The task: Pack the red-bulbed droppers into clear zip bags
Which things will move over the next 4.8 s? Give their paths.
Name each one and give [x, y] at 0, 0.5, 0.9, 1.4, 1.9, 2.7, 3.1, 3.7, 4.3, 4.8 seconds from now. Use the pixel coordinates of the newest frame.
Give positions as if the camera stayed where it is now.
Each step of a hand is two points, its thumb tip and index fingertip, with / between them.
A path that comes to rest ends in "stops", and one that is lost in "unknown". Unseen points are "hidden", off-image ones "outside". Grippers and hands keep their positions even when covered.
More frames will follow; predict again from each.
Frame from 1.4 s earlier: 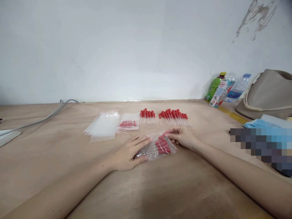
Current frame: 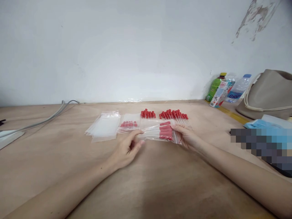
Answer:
clear zip bag: [158, 133] [139, 137] [129, 122] stops
clear zip bag: hidden hidden hidden [103, 126] [99, 115] [149, 151] stops
red-bulbed dropper: [163, 119] [163, 119] [163, 119] [163, 119] [163, 119] [163, 117] [162, 115] [171, 130] [161, 144] [158, 146]
left hand: [142, 143]/[143, 131] [141, 132]/[138, 128] [132, 117]/[130, 108] [114, 127]/[112, 123] [98, 115]/[103, 117] [145, 165]/[153, 151] [146, 165]/[154, 150] [147, 165]/[155, 150] [147, 165]/[155, 146] [145, 163]/[151, 148]
right hand: [170, 126]/[167, 127] [159, 144]/[161, 147] [163, 141]/[164, 143] [163, 141]/[164, 144] [163, 142]/[164, 145] [162, 118]/[160, 115] [161, 121]/[161, 111] [170, 127]/[175, 120] [169, 143]/[169, 139] [165, 146]/[165, 144]

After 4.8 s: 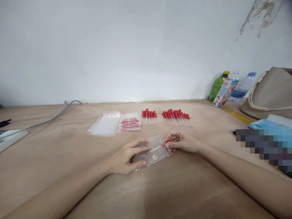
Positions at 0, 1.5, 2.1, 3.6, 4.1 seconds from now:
clear zip bag: [152, 151] [155, 142] stops
red-bulbed dropper: hidden hidden hidden [168, 137] [163, 145]
left hand: [146, 163]/[152, 148] [143, 154]/[149, 148] [143, 153]/[140, 153] [144, 153]/[151, 143] [145, 153]/[151, 140]
right hand: [166, 146]/[166, 144] [166, 137]/[168, 139] [166, 117]/[169, 117] [174, 131]/[173, 130] [171, 143]/[168, 142]

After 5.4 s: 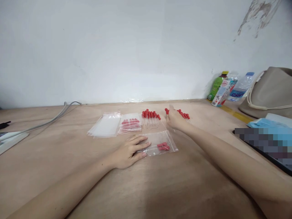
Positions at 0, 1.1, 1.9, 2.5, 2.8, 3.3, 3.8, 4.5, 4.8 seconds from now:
red-bulbed dropper: [162, 121] [162, 121] [162, 120] [180, 123] [173, 129] [162, 139] [154, 142] stops
right hand: [168, 118]/[168, 109] [167, 139]/[165, 138] [162, 122]/[161, 120] [179, 120]/[185, 110] [177, 125]/[181, 122] [169, 138]/[169, 136] [168, 134]/[168, 133] [168, 117]/[169, 113] [172, 117]/[176, 106]

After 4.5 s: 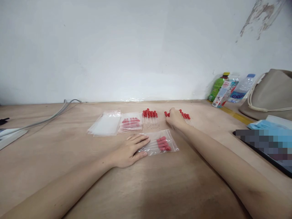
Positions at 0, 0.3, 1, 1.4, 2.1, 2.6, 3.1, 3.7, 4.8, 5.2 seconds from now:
clear zip bag: [158, 142] [158, 142] [158, 143] [157, 143] [158, 142] [157, 142] [160, 139] [142, 110] [131, 121] [131, 121]
clear zip bag: hidden hidden hidden hidden hidden hidden hidden [109, 122] [125, 117] [153, 147]
red-bulbed dropper: hidden [175, 119] [178, 128] [165, 137] [156, 137] [153, 138] [157, 135] hidden hidden hidden
red-bulbed dropper: [168, 119] [168, 119] [168, 119] [168, 119] [168, 119] [168, 119] [168, 119] [168, 119] [164, 117] [188, 124]
left hand: [147, 153]/[152, 140] [147, 153]/[152, 140] [146, 154]/[152, 140] [146, 154]/[151, 138] [146, 154]/[152, 138] [147, 153]/[152, 139] [146, 153]/[152, 137] [137, 137]/[138, 135] [118, 123]/[122, 115] [142, 148]/[148, 137]
right hand: [169, 117]/[170, 113] [173, 116]/[177, 106] [179, 124]/[184, 124] [170, 138]/[171, 135] [165, 134]/[166, 134] [170, 127]/[169, 131] [169, 133]/[166, 134] [145, 111]/[146, 109] [165, 119]/[165, 114] [185, 122]/[183, 122]

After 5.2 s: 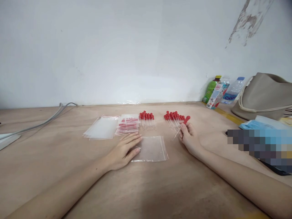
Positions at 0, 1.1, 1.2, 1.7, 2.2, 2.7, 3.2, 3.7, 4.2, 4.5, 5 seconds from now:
red-bulbed dropper: [182, 126] [161, 144] [161, 145] [157, 145] [157, 145] [154, 146] [152, 148] [152, 151] stops
left hand: [139, 151]/[145, 139] [141, 154]/[147, 141] [142, 155]/[147, 141] [142, 154]/[147, 141] [142, 157]/[147, 144] [142, 157]/[147, 144] [143, 158]/[147, 144] [142, 158]/[148, 144] [140, 154]/[147, 145] stops
right hand: [180, 124]/[179, 123] [165, 145]/[167, 142] [165, 148]/[167, 144] [161, 146]/[163, 143] [164, 144]/[163, 141] [162, 142]/[161, 141] [160, 142]/[164, 142] [169, 145]/[167, 144] [167, 117]/[170, 118] [167, 116]/[168, 117] [172, 125]/[179, 118]

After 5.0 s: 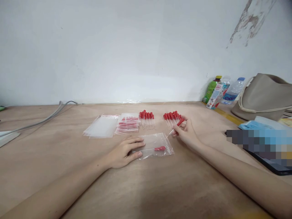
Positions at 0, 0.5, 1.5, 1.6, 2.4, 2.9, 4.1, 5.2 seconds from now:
red-bulbed dropper: [175, 128] [161, 139] [152, 145] stops
red-bulbed dropper: hidden hidden hidden hidden [178, 115] hidden [160, 143] [152, 145]
right hand: [172, 124]/[179, 117] [169, 141]/[167, 138] [165, 145]/[163, 143] [169, 142]/[165, 139] [173, 114]/[176, 115] unknown

